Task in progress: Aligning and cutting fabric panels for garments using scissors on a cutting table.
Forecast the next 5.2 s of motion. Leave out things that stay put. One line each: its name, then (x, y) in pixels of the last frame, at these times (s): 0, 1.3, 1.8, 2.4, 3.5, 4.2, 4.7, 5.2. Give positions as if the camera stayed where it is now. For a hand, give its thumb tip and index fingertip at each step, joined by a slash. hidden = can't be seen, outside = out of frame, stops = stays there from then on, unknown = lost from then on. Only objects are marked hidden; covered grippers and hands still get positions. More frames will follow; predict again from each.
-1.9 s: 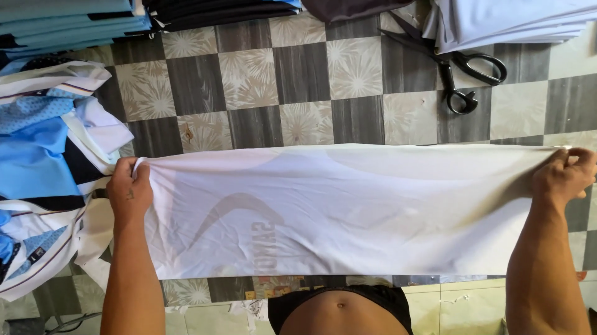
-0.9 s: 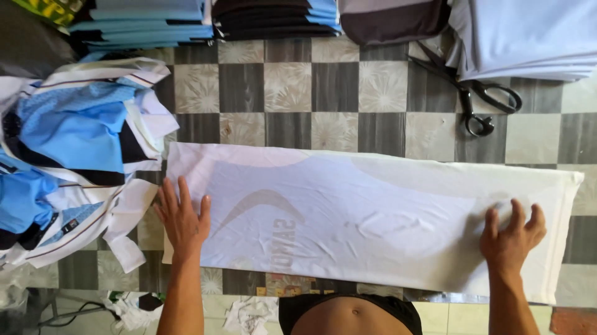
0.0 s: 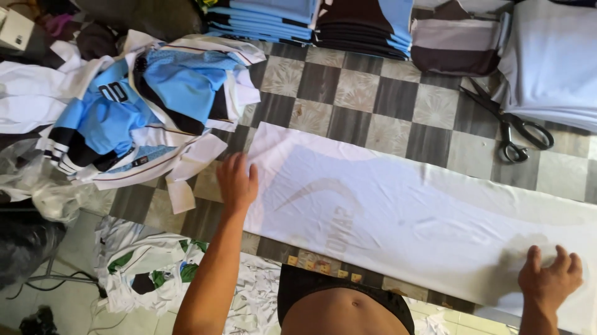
folded white printed fabric panel: (420, 223) (392, 209) (394, 207) (392, 208) (384, 204) (369, 202) (383, 201) (380, 195)
left hand: (253, 165)/(246, 156) (268, 117)/(260, 102) (280, 146)/(278, 149) (267, 122)/(266, 125) (262, 121)/(263, 120) (258, 121)/(259, 119) (254, 121)/(255, 119) (256, 113)/(256, 112)
right hand: (534, 247)/(564, 243) (475, 258)/(498, 266) (475, 258)/(497, 264) (476, 258)/(497, 264) (404, 157)/(419, 149) (470, 183)/(473, 181) (479, 181)/(483, 177) (472, 187)/(481, 184)

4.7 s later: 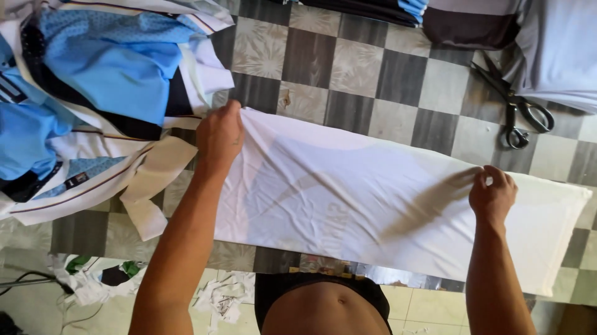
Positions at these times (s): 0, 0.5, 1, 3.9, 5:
folded white printed fabric panel: (392, 205) (392, 202) (390, 198) (387, 198) (417, 203)
black tailor scissors: (513, 100) (513, 100) (513, 100) (553, 286) (560, 326)
left hand: (233, 117)/(235, 115) (236, 108)/(236, 107) (234, 109)/(233, 101) (334, 254)/(310, 250) (381, 255)/(353, 244)
right hand: (482, 170)/(484, 164) (478, 180)/(487, 176) (484, 175)/(496, 171) (518, 310)/(513, 304) outside

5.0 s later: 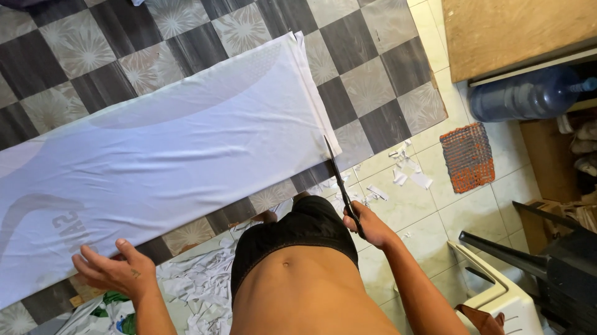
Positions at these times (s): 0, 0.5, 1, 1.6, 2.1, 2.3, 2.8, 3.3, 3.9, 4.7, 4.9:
folded white printed fabric panel: (159, 163) (162, 160) (162, 159) (159, 160) (152, 166) (150, 170) (145, 171) (140, 171) (134, 172) (131, 173) (128, 171)
black tailor scissors: (343, 191) (343, 188) (340, 182) (337, 173) (335, 165) (336, 163) (328, 151) (323, 143) (316, 129) (309, 113) (309, 109)
left hand: (118, 240)/(84, 247) (134, 236)/(98, 246) stops
right hand: (340, 217)/(349, 218) (341, 212)/(356, 217) (338, 205)/(350, 212) (334, 197)/(348, 204) (329, 189)/(348, 196) (329, 185)/(349, 194) (321, 170)/(336, 181) (316, 163)/(331, 172) (310, 146)/(324, 158) (301, 129)/(319, 145) (301, 128)/(318, 142)

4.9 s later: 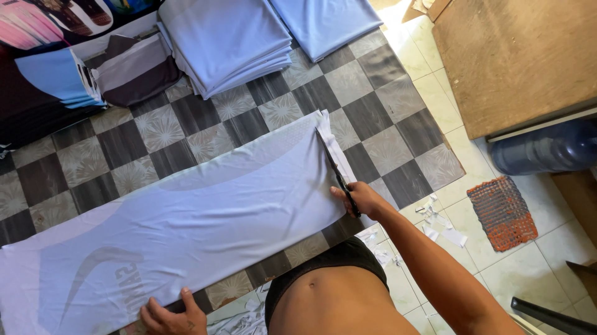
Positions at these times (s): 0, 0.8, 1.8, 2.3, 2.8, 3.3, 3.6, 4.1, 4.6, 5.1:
folded white printed fabric panel: (182, 229) (182, 226) (182, 227) (190, 226) (172, 237) (205, 220) (233, 208) (234, 205) (212, 221) (212, 221)
black tailor scissors: (338, 173) (334, 162) (328, 149) (377, 174) (356, 233) (374, 206) (437, 171) (261, 281) outside outside
narrow white fabric offcut: (341, 160) (341, 160) (341, 160) (354, 157) hidden hidden hidden hidden hidden hidden
left hand: (183, 288)/(152, 300) (184, 287)/(154, 300) (183, 287)/(153, 301) (182, 289)/(154, 301) (109, 304)/(77, 309) (120, 312)/(97, 308) (155, 300)/(142, 286) (104, 321)/(89, 299) (93, 333)/(77, 306) (65, 286)/(68, 287)
right hand: (331, 188)/(346, 200) (326, 176)/(342, 186) (320, 164)/(337, 173) (370, 191)/(383, 202) (345, 252)/(360, 263) (361, 220)/(374, 231) (416, 176)/(426, 187) (257, 306)/(268, 310) outside outside

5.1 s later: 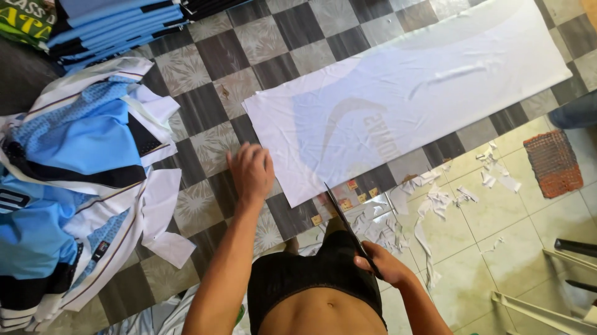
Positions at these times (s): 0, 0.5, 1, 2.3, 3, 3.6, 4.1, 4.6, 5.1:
left hand: (268, 153)/(267, 156) (252, 123)/(256, 122) (247, 109)/(251, 106) (255, 101)/(258, 100) (245, 109)/(249, 109) (255, 106)/(247, 110) (260, 106)/(256, 107) (250, 106)/(250, 103) (247, 108)/(254, 98)

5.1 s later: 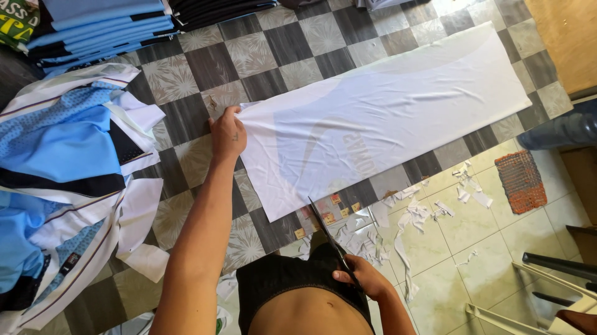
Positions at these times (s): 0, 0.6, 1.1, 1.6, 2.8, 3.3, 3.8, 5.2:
folded white printed fabric panel: (382, 121) (376, 124) (366, 132) (369, 118) (385, 114) (385, 115) (388, 111) (376, 113)
black tailor scissors: (333, 244) (334, 244) (430, 183) (532, 95) hidden hidden (512, 112) (516, 72)
left hand: (234, 119)/(242, 110) (229, 119)/(235, 112) (226, 121)/(229, 115) (222, 120)/(220, 116) (215, 125)/(212, 126) (210, 128)/(208, 128) (256, 137)/(233, 122) (220, 127)/(218, 126)
right hand: (333, 274)/(330, 268) (333, 274)/(332, 269) (426, 207)/(433, 212) (515, 99)/(526, 110) unknown

